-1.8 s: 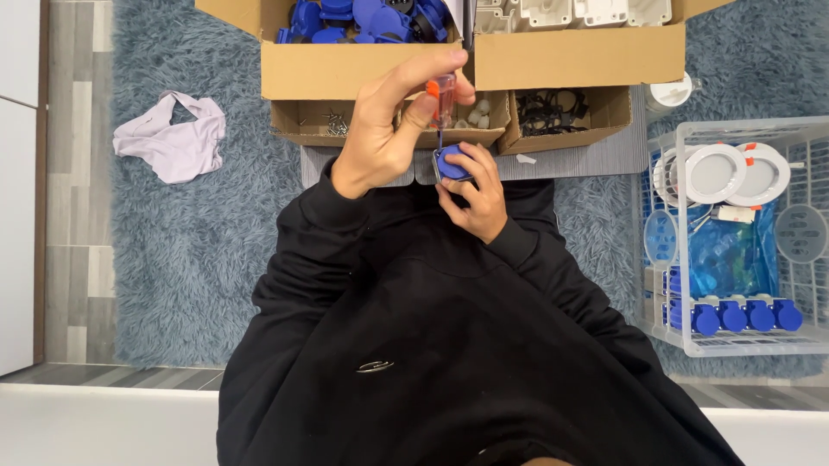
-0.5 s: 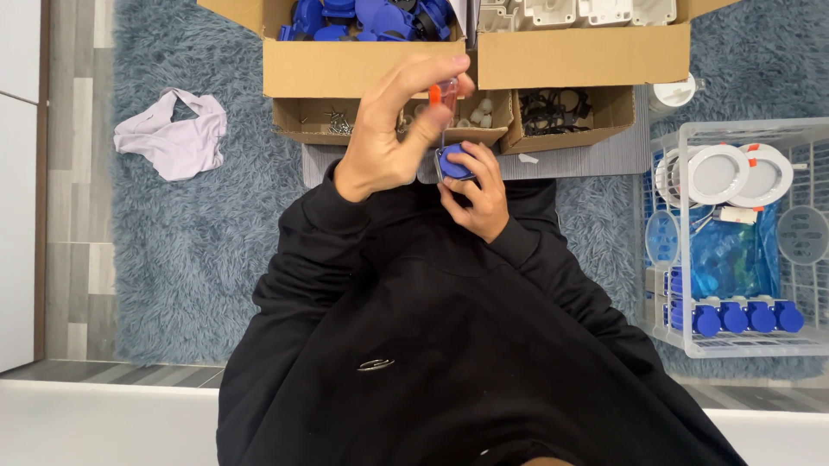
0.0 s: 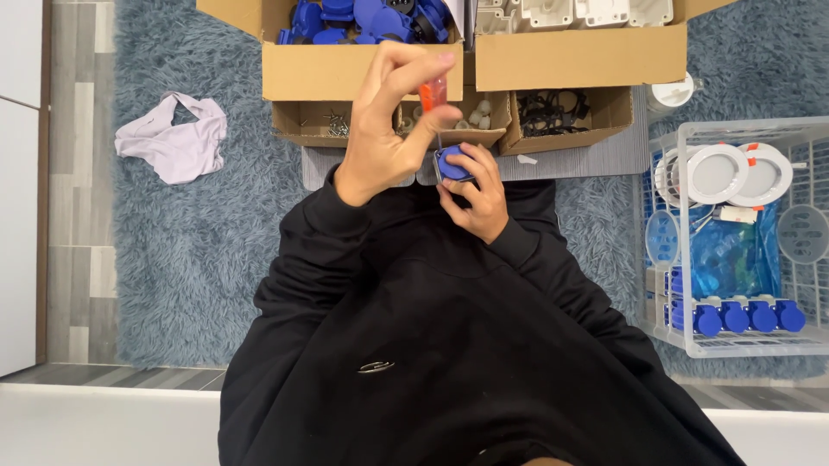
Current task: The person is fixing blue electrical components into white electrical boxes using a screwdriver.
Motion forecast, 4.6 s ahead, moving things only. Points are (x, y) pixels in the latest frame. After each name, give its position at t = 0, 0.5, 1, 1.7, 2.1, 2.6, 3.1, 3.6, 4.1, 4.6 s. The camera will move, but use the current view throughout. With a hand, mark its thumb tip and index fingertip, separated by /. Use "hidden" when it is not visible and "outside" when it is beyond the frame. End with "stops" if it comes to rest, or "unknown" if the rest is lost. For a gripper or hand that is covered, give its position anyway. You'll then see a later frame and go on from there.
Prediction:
left hand: (464, 120)/(454, 62) (447, 101)/(439, 49) (434, 94)/(437, 44) (454, 106)/(441, 54) (457, 111)/(450, 59) (445, 101)/(450, 57) (445, 99)/(456, 54) (452, 110)/(456, 60) (465, 119)/(454, 63) (457, 113)/(449, 60)

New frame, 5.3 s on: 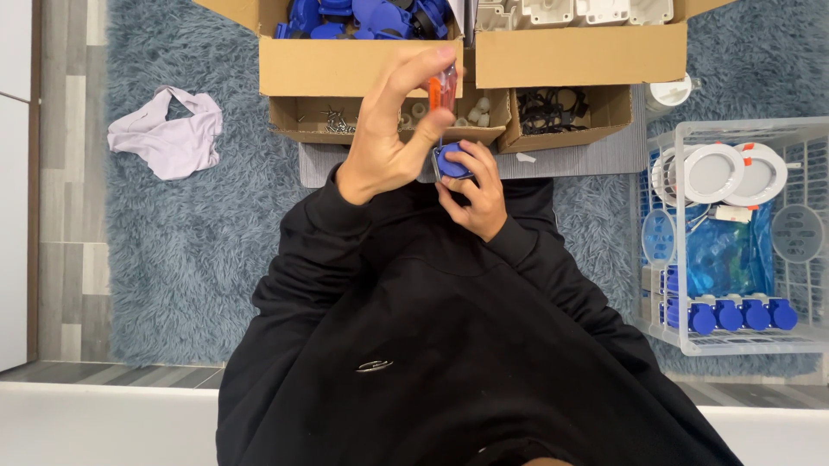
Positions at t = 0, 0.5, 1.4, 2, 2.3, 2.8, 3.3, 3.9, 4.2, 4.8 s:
screwdriver with clear and orange handle: (442, 97) (441, 100) (443, 96) (441, 99) (446, 100) (445, 102) (447, 101) (415, 261) (446, 270) (451, 232)
white electrical box with blue socket cover: (452, 162) (452, 162) (453, 162) (453, 162) (453, 162) (453, 163) (452, 163) (456, 161) (460, 163) (492, 203)
left hand: (453, 108)/(448, 53) (468, 120)/(457, 64) (455, 102)/(453, 49) (454, 108)/(453, 52) (449, 101)/(454, 50) (459, 109)/(462, 61) (461, 126)/(453, 46) (407, 249)/(434, 243) (447, 251)/(459, 266) (458, 249)/(470, 239)
right hand: (439, 184)/(445, 181) (439, 184)/(446, 182) (439, 184)/(446, 182) (439, 184)/(446, 182) (438, 184)/(446, 182) (438, 184)/(446, 182) (438, 185)/(446, 182) (438, 187)/(459, 172) (440, 183)/(479, 148) (488, 221)/(510, 175)

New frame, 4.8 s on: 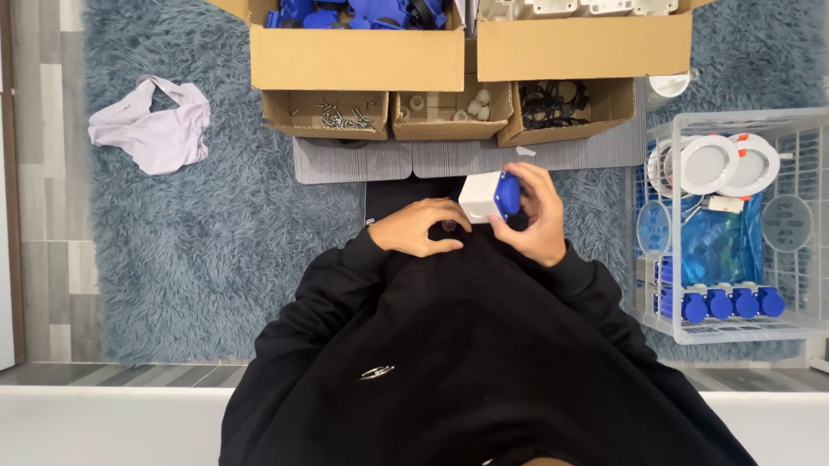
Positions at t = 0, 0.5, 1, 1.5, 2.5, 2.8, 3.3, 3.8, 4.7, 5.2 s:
white electrical box with blue socket cover: (490, 197) (480, 216) stops
left hand: (455, 244)/(468, 233) (472, 221)/(482, 182) (467, 221)/(479, 188) (477, 248)/(484, 190) (471, 227)/(474, 185) (477, 240)/(479, 188) (473, 232)/(477, 193) (470, 221)/(474, 184) (467, 218)/(473, 184) (476, 251)/(481, 199)
right hand: (486, 215)/(508, 168) (480, 247)/(493, 198) (487, 243)/(492, 203) (497, 224)/(496, 192) (486, 242)/(490, 201) (489, 234)/(493, 188) (482, 244)/(487, 197) (481, 237)/(486, 202) (477, 238)/(482, 204) (496, 219)/(491, 188)

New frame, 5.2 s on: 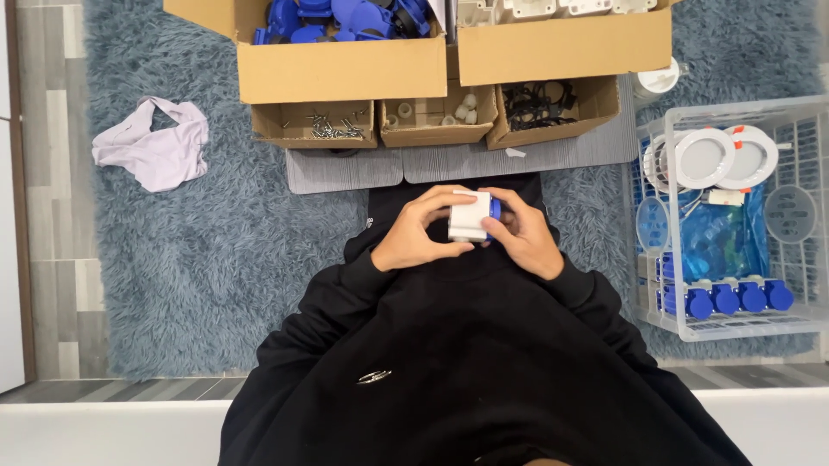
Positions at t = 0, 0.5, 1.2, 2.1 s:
white electrical box with blue socket cover: (473, 216) (474, 211) (787, 254) (686, 274)
left hand: (471, 251)/(473, 199) (468, 224)/(472, 188) (463, 209)/(468, 184) unknown
right hand: (490, 217)/(484, 187) (489, 233)/(493, 198) (738, 242)/(756, 244) (695, 240)/(714, 224)

